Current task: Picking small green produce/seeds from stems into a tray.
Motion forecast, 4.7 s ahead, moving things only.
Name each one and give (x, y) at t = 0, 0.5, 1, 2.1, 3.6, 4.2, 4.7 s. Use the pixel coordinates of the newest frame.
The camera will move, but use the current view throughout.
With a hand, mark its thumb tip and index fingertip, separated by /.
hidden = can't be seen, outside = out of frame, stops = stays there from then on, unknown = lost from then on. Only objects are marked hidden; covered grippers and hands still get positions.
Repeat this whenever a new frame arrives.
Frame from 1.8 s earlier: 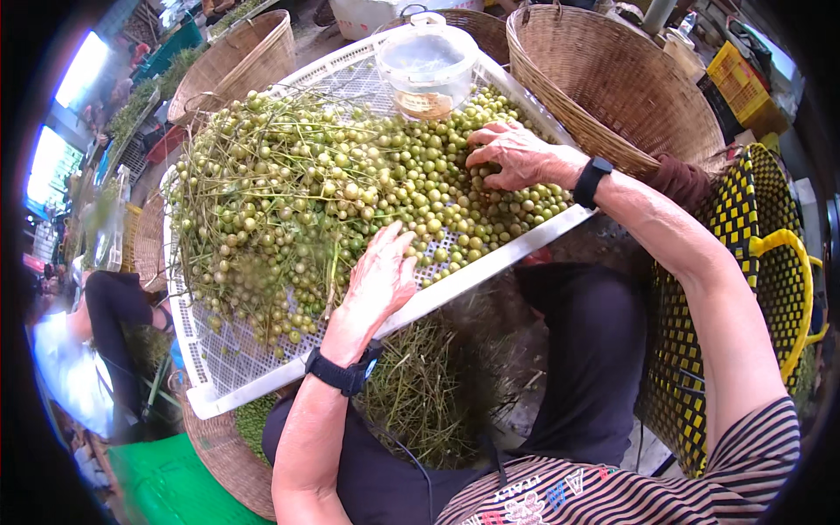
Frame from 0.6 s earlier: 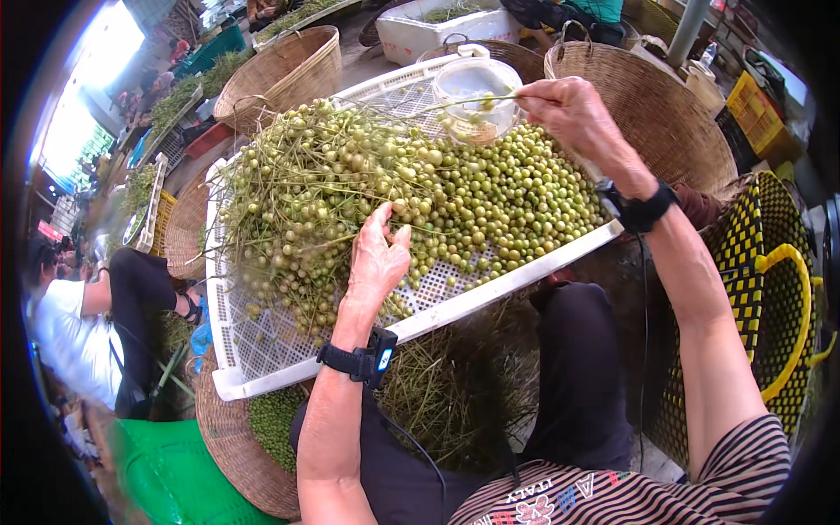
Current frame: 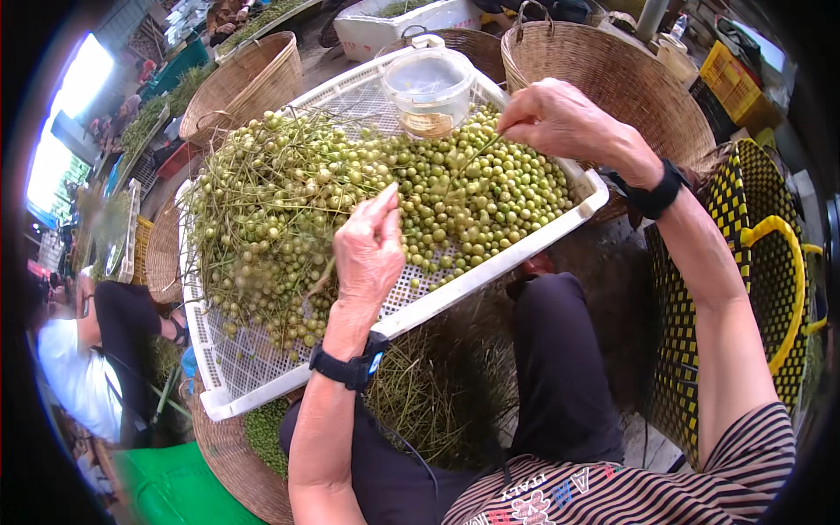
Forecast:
long thin green fruit stem: (467, 160) (424, 212) (394, 205) (352, 183) (327, 189) (348, 175) (339, 178)
left hand: (396, 213)/(393, 184) (406, 177)/(417, 177) (375, 171)/(380, 168) (347, 173)/(356, 172) (321, 175)/(330, 175) (349, 171)/(365, 174) (335, 173)/(348, 175)
right hand: (519, 131)/(507, 129) (417, 111)/(404, 98) (395, 183)/(390, 193) (415, 171)/(401, 167) (403, 185)/(398, 182) (386, 175)/(379, 194) (393, 173)/(391, 180)

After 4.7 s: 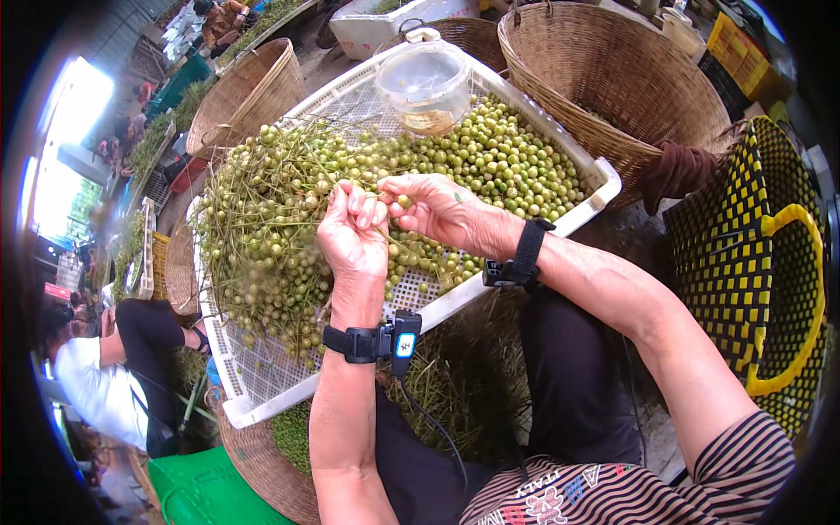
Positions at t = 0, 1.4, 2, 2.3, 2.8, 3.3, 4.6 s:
long thin green fruit stem: (336, 190) (327, 177) (364, 188) (345, 162) (319, 176) (316, 162) (298, 171)
short sprig with green fruits: hidden hidden hidden hidden hidden (401, 203) (386, 221)
left hand: (331, 186)/(344, 187) (323, 172)/(326, 161) (389, 182)/(397, 178) (352, 176)/(368, 168) (328, 176)/(343, 162) (337, 169)/(354, 157) (314, 174)/(329, 163)
right hand: (389, 181)/(388, 187) (390, 240)/(387, 213) (398, 211)/(400, 212) (402, 198)/(397, 206) (424, 171)/(423, 158) (404, 176)/(414, 209) (399, 231)/(422, 230)

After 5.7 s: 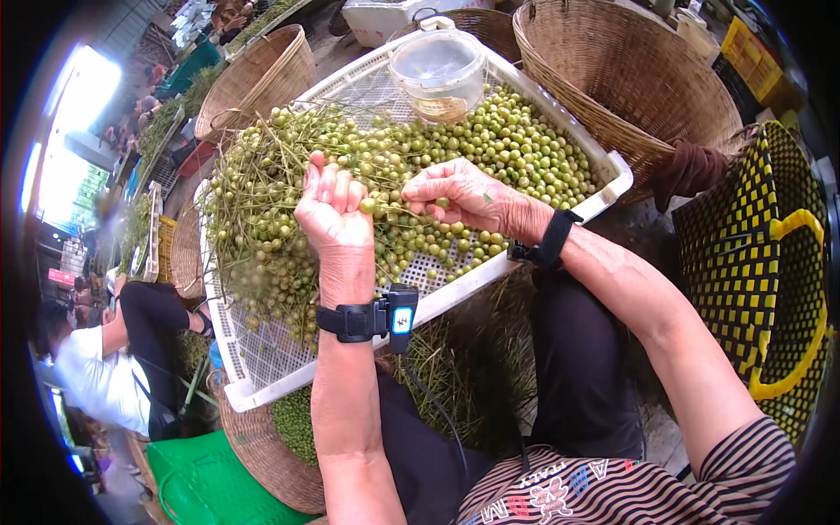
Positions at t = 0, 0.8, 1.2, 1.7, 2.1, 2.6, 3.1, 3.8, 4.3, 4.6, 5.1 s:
long thin green fruit stem: (304, 167) (331, 169) (325, 168) (317, 187) (389, 160) (372, 171) (351, 198) hidden hidden hidden hidden
short sprig with green fruits: (388, 207) (406, 210) (388, 216) hidden hidden hidden hidden hidden hidden hidden hidden
green stem with pale woody end: hidden hidden hidden hidden hidden hidden hidden hidden hidden (372, 264) (320, 242)
left hand: (310, 163)/(318, 151) (335, 162)/(344, 151) (339, 167)/(354, 159) (329, 170)/(342, 166) (415, 175)/(425, 168) (375, 163)/(380, 173) (380, 181)/(387, 183) (468, 407)/(456, 387) (323, 303)/(320, 293) (376, 285)/(370, 284) (304, 216)/(338, 215)
right hand: (410, 192)/(408, 200) (420, 166)/(416, 171) (394, 217)/(416, 228) (449, 135)/(441, 149) (428, 166)/(431, 187) (439, 153)/(424, 167) (482, 157)/(477, 146) (414, 188)/(411, 179) (325, 174)/(323, 138) (330, 169)/(330, 147) (333, 141)/(340, 146)

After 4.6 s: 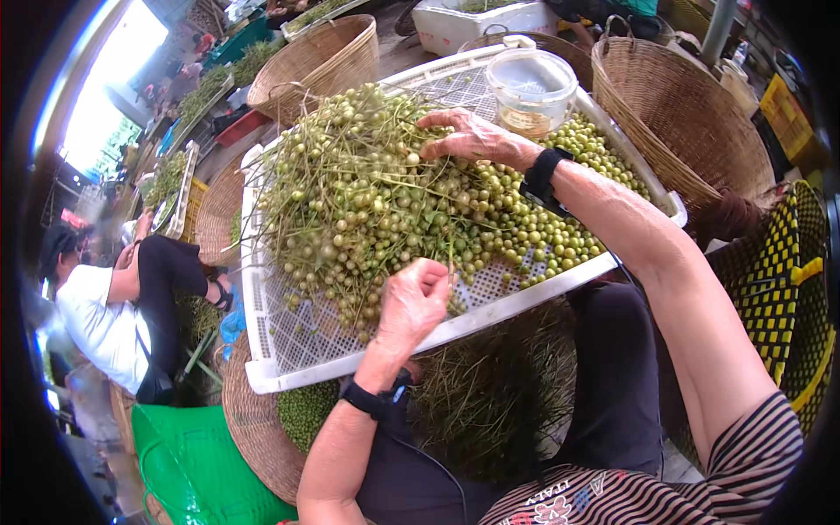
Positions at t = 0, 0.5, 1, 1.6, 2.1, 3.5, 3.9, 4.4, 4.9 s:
green stem with pale woody end: (450, 256) (399, 223) (385, 217) (410, 242) (426, 232) (416, 247) (432, 251) hidden hidden
small twig with dark fruit: hidden (438, 131) (484, 104) (536, 110) (503, 180) hidden hidden hidden hidden
bunch of green fruit stems: (352, 164) (352, 164) (352, 164) (352, 164) (352, 164) (352, 164) (352, 164) (342, 188) (349, 190)
left hand: (451, 277)/(442, 275) (392, 191)/(419, 201) (420, 201)/(426, 206) (474, 188)/(466, 168) (522, 189)/(518, 184) (452, 200)/(461, 194) (472, 228)/(485, 226) (489, 233)/(500, 243) (500, 264)/(509, 266)
right hand: (428, 151)/(423, 131) (441, 124)/(440, 132) (486, 73)/(488, 92) (534, 88)/(523, 111) (501, 158)/(496, 176) (466, 143)/(467, 139) (344, 170)/(302, 145) (343, 215)/(319, 198) (383, 191)/(361, 178)

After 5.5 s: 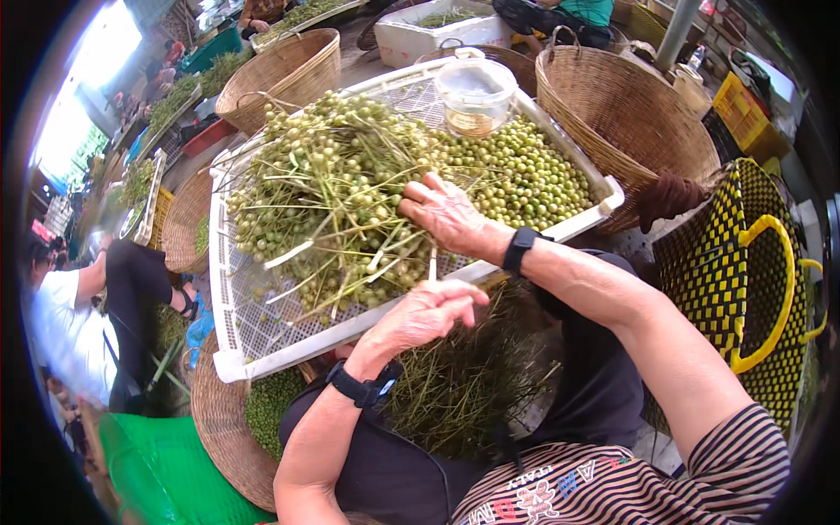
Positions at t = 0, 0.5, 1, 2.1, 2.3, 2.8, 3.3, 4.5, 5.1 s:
bunch of green fruit stems: (361, 223) (386, 172) stops
branched green fruit stem: hidden hidden (450, 168) (489, 63) (502, 69) (390, 139) (377, 152) (399, 176) (413, 171)
left hand: (468, 304)/(483, 303) (325, 223)/(330, 217) (333, 233)/(338, 224) (436, 162)/(421, 124) (440, 154)/(435, 132) (408, 147)/(415, 152) (387, 154)/(402, 174) (384, 152)/(400, 164) (396, 150)/(415, 162)
right hand: (420, 220)/(410, 208) (407, 202)/(386, 184) (465, 163)/(456, 165) (498, 81)/(482, 93) (514, 66)/(486, 73) (436, 193)/(434, 190) (432, 161)/(417, 145) (474, 138)/(474, 145) (437, 165)/(439, 184)

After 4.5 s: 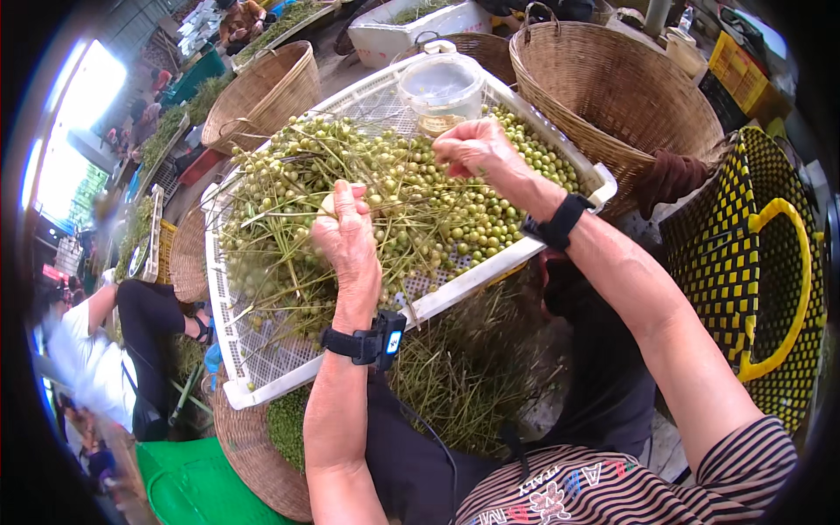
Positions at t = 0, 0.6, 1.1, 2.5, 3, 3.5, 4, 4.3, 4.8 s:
branched green fruit stem: (361, 203) (370, 198) (363, 205) (367, 203) (297, 238) (348, 310) hidden hidden hidden
slender green fruit stalk: hidden hidden hidden hidden hidden (408, 206) (450, 98) (392, 165) (360, 156)
left hand: (340, 182)/(361, 190) (351, 178)/(374, 186) (311, 185)/(335, 197) (334, 179)/(356, 191) (277, 206)/(303, 208) (355, 287)/(373, 295) (379, 190)/(391, 182) (381, 149)/(387, 154) (391, 173)/(407, 183)
right hand: (438, 147)/(441, 153) (393, 188)/(400, 207) (436, 137)/(420, 147) (406, 175)/(404, 181) (498, 160)/(501, 140) (435, 218)/(428, 214) (458, 126)/(444, 137) (420, 179)/(413, 191) (436, 127)/(423, 129)

